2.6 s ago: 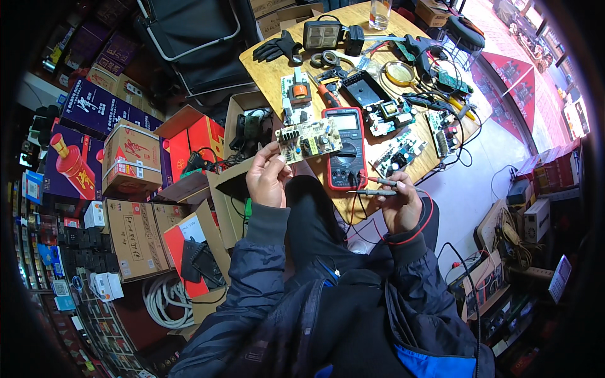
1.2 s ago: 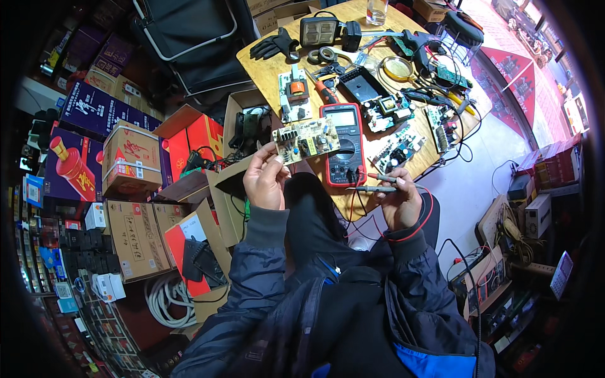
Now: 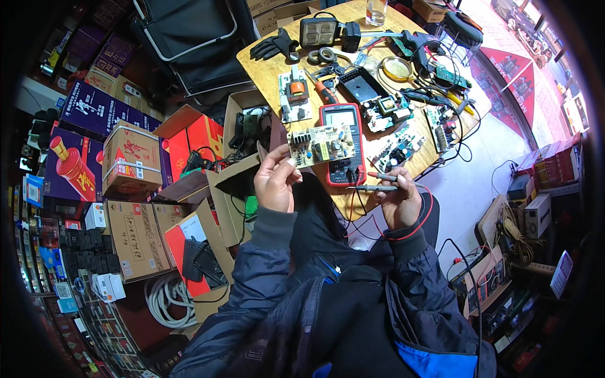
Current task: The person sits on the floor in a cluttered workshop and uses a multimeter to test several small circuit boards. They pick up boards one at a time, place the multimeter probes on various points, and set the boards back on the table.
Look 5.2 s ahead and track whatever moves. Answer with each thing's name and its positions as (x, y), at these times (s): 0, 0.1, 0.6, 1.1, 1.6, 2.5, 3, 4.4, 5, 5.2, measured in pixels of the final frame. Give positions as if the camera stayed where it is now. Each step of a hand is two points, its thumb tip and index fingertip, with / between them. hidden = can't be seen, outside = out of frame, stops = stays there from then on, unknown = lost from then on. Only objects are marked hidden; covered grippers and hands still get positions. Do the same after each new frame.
beige circuit board with green underside: (321, 146) (326, 147) (329, 151) (348, 163) (354, 173) (353, 176) (352, 175) (348, 178) stops
red and black multimeter probes: (380, 182) (380, 183) (388, 180) (408, 189) (405, 196) (403, 198) (406, 199) (411, 205) stops
left hand: (289, 161)/(289, 147) (292, 162)/(292, 148) (295, 166)/(295, 152) (311, 174)/(311, 158) (316, 183)/(317, 167) (316, 184)/(318, 170) (312, 181)/(318, 166) (308, 189)/(311, 160) stops
right hand: (402, 178)/(396, 173) (403, 176)/(396, 173) (413, 171)/(401, 173) (410, 168)/(398, 169) (391, 183)/(392, 177) (389, 188)/(387, 178) (390, 189)/(387, 180) (388, 194)/(397, 179) (388, 196)/(386, 183) (388, 197)/(385, 186)

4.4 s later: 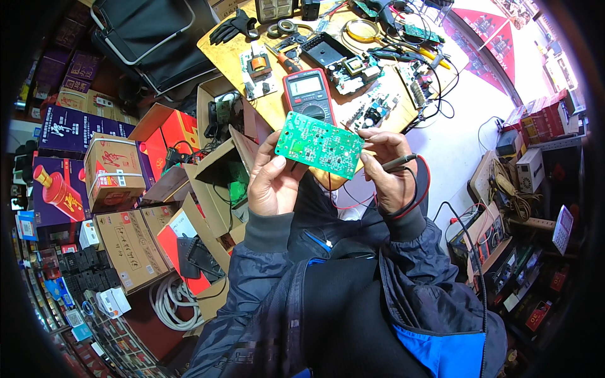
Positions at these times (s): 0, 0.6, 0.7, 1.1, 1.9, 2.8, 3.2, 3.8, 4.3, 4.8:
beige circuit board with green underside: (320, 145) (319, 147) (320, 147) (319, 148) (317, 148) (313, 139) (315, 142) (319, 143) (321, 143) (339, 145)
red and black multimeter probes: (393, 165) (391, 165) (391, 166) (390, 169) (389, 169) (381, 175) (381, 175) (385, 171) (385, 169) (387, 164)
left hand: (279, 162)/(279, 133) (280, 159)/(282, 133) (281, 158)/(283, 133) (280, 156)/(282, 132) (282, 157)/(283, 131) (277, 151)/(274, 126) (278, 152)/(276, 128) (283, 156)/(279, 131) (286, 157)/(281, 133) (295, 155)/(298, 133)
right hand: (366, 156)/(373, 139) (366, 159)/(362, 145) (367, 159)/(362, 148) (365, 163)/(360, 152) (364, 163)/(361, 149) (355, 170)/(355, 140) (353, 172)/(361, 134) (359, 167)/(363, 130) (360, 165)/(359, 137) (377, 145)/(370, 151)

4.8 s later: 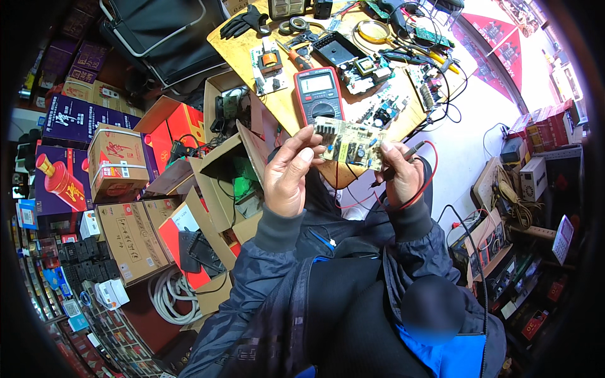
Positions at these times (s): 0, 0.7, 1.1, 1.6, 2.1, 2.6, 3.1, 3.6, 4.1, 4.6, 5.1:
beige circuit board with green underside: (349, 144) (348, 142) (346, 143) (344, 141) (344, 141) (341, 139) (340, 138) (339, 138) (317, 130) (227, 63) (239, 43)
red and black multimeter probes: (395, 165) (393, 164) (393, 165) (393, 165) (392, 164) (393, 165) (393, 165) (393, 165) (399, 165) (376, 170) (378, 169)
left hand: (305, 152)/(308, 130) (311, 155)/(315, 144) (305, 154)/(310, 146) (305, 155)/(309, 145) (306, 156)/(310, 145) (300, 154)/(304, 145) (298, 154)/(301, 146) (297, 156)/(300, 147) (282, 150)/(285, 141) (218, 85)/(216, 82) (227, 72)/(223, 67)
right hand: (386, 145)/(379, 152) (387, 144)/(379, 146) (388, 144)/(380, 148) (385, 144)/(374, 142) (383, 145)/(373, 141) (380, 153)/(372, 136) (379, 156)/(372, 134) (378, 156)/(371, 136) (402, 139)/(383, 135) (391, 138)/(368, 144) (392, 140)/(369, 145)

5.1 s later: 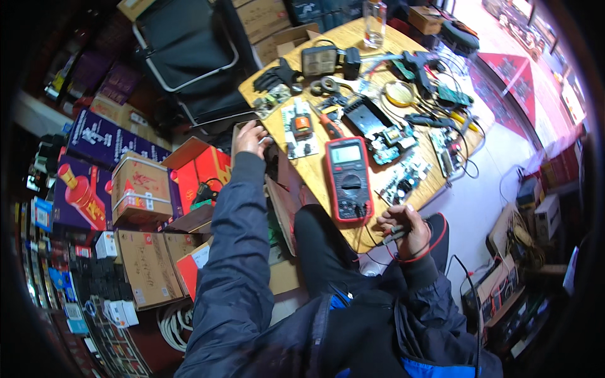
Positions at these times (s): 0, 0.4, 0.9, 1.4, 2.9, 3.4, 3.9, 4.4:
red and black multimeter probes: (397, 233) (399, 233) (443, 233) (441, 233) (445, 209) (443, 187) (429, 181) (425, 182)
red digital multimeter: (349, 180) (349, 180) (352, 177) (334, 164) stops
white circuit board with black components: (404, 181) (404, 181) (404, 181) (404, 181) (395, 195) stops
left hand: (259, 127)/(255, 120) (314, 177)/(311, 163) (369, 211)/(351, 175) (345, 196)/(332, 161) (378, 208)/(373, 182) (375, 210)/(373, 185) (384, 210)/(373, 175) (375, 151)/(369, 127)
right hand: (412, 206)/(391, 210) (418, 208)/(394, 215) (463, 211)/(430, 220) (468, 215)/(435, 219) (468, 209)/(448, 196) (438, 176)/(438, 170) (428, 173)/(426, 165) (423, 174)/(423, 165)

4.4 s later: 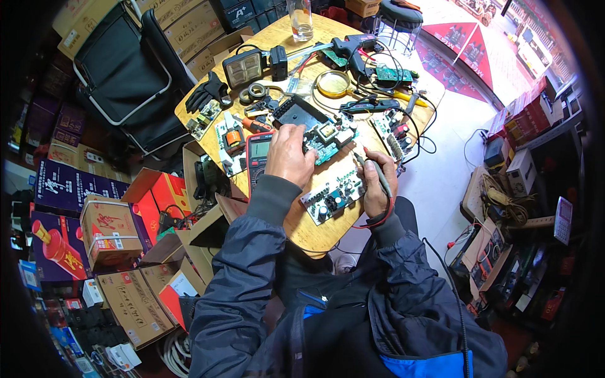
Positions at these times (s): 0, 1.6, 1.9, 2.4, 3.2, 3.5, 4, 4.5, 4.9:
red and black multimeter probes: (374, 172) (383, 166) (401, 184) (383, 231) (386, 229) stops
green circuit board with yellow transformer: (326, 138) (296, 199) (300, 212) (318, 227) (329, 235) (331, 235) (332, 235) (335, 227) (331, 229)
left hand: (313, 151)/(302, 127) (273, 219)/(261, 197) (280, 233)/(266, 210) (294, 242)/(281, 219) (297, 242)/(315, 246) (298, 242)/(316, 247) (298, 243)/(317, 247) (309, 252)/(308, 243) (313, 251)/(297, 232)
right hand: (370, 164)/(369, 154) (383, 158)/(377, 150) (418, 172)/(398, 166) (361, 232)/(351, 207) (368, 227)/(353, 206) (368, 228)/(353, 206) (369, 226)/(354, 206) (376, 210)/(359, 197) (368, 218)/(354, 203)

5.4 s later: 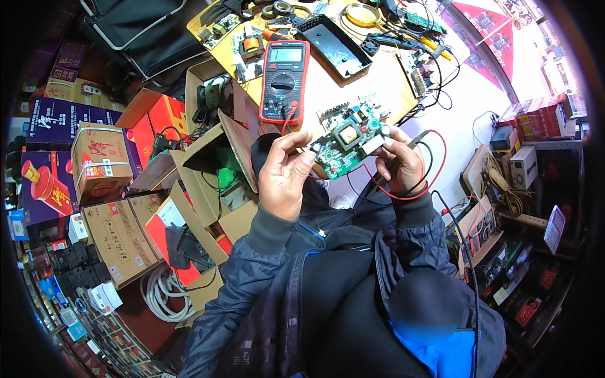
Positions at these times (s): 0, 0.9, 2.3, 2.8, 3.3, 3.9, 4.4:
red and black multimeter probes: (400, 156) (401, 155) (393, 161) (395, 160) (395, 159) (395, 158) (393, 169)
green circuit board with yellow transformer: (348, 142) (352, 146) (346, 136) (347, 138) (349, 138) (350, 126) (366, 136)
left hand: (310, 155)/(306, 134) (311, 155)/(321, 152) (309, 152)/(325, 151) (310, 152)/(327, 154) (316, 156)/(327, 156) (332, 162)/(326, 142) (338, 170)/(345, 155)
right hand: (390, 139)/(375, 127) (389, 137)/(377, 126) (370, 151)/(361, 148) (372, 151)/(367, 151) (373, 149)/(366, 148) (371, 151)/(361, 143) (400, 147)/(377, 130)

